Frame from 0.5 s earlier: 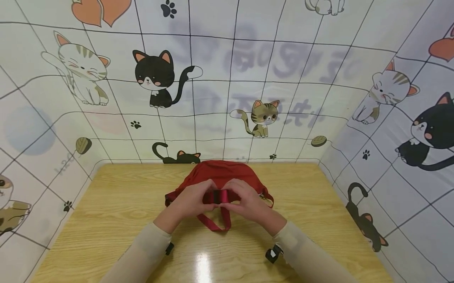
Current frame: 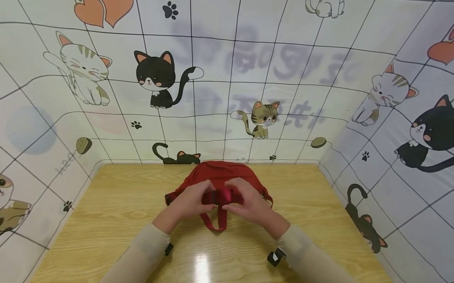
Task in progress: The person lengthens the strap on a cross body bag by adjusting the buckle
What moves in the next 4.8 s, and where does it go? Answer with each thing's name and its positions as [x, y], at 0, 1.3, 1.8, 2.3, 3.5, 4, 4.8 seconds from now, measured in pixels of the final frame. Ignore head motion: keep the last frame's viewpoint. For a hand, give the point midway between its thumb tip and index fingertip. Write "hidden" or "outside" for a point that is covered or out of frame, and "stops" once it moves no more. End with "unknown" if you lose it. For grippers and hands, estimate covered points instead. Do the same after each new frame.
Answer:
right hand: [227, 197] [232, 198] [236, 198] [239, 200] [244, 204] [250, 204] [237, 201]

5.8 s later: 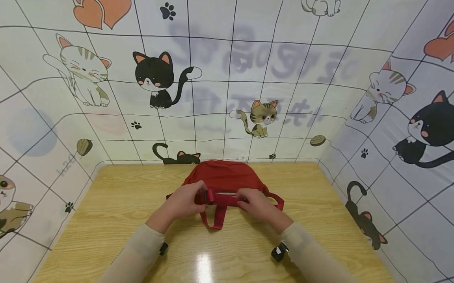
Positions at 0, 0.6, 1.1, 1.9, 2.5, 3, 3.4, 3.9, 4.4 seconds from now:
right hand: [239, 203] [246, 203] [251, 201] [256, 202] [261, 201] [247, 199] [224, 197] [212, 197] [216, 196]

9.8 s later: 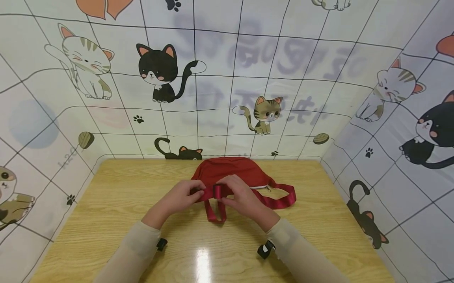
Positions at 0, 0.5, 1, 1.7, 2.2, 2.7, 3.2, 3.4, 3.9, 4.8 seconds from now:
left hand: [207, 194] [209, 194] [212, 193] [212, 193] [209, 194] [213, 193] stops

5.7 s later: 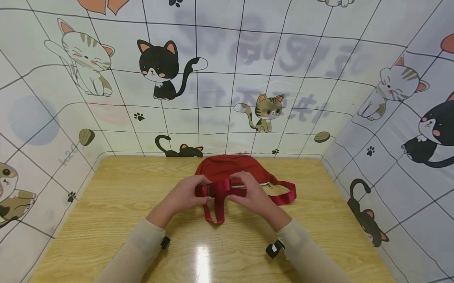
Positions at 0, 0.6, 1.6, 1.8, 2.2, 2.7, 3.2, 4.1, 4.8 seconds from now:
right hand: [231, 188] [231, 192] [234, 195] [236, 194] [241, 194] [250, 192] [255, 193] [245, 191] [212, 191]

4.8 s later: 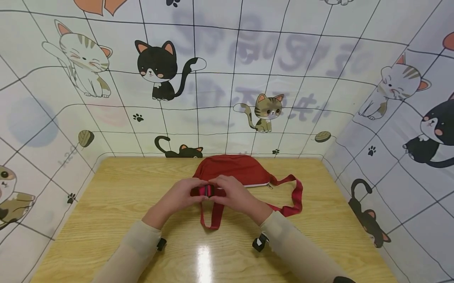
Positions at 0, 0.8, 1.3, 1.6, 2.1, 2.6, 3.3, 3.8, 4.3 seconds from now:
left hand: [211, 192] [195, 194] [195, 192] [189, 190] [185, 189] [182, 193] [179, 196] [179, 192] [179, 191]
right hand: [212, 192] [213, 191] [213, 190] [219, 190] [232, 190] [237, 192] [236, 195] [235, 196] [225, 208]

